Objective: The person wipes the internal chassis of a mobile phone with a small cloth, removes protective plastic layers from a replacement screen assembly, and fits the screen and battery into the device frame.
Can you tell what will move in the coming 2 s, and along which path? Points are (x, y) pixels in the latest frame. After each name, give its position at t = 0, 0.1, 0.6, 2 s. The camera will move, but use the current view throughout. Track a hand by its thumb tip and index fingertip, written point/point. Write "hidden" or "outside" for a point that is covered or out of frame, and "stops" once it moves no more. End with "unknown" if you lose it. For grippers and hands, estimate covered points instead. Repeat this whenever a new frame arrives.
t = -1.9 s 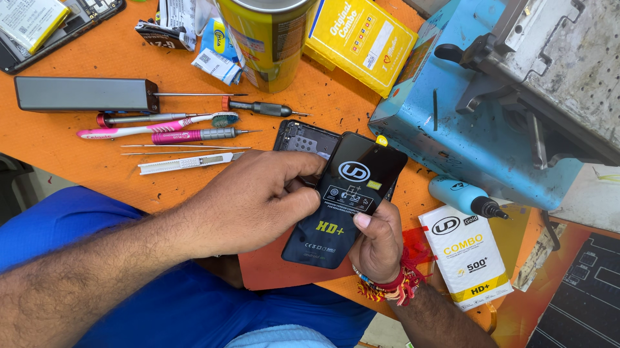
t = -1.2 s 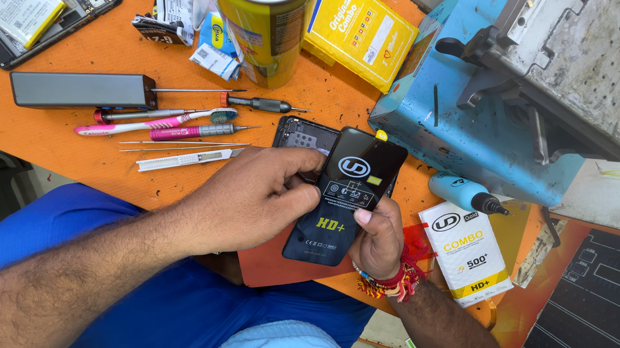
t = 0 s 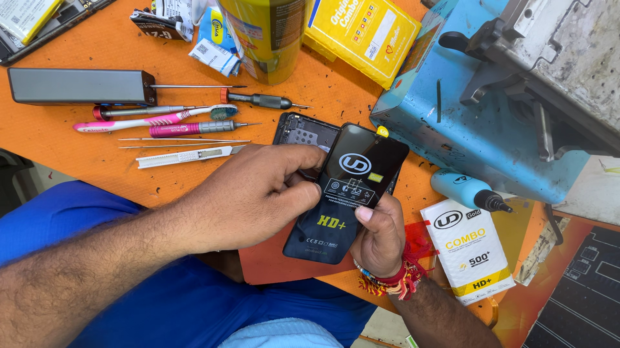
phone chassis with black UD HD+ screen and battery: (346, 193) (346, 193) (345, 193) (341, 208)
left hand: (315, 192)/(327, 176) (315, 192)/(326, 176) (316, 194)/(327, 177) (329, 213)/(325, 170)
right hand: (366, 212)/(338, 191) (366, 212)/(339, 190) (366, 211)/(339, 191) (355, 229)/(336, 179)

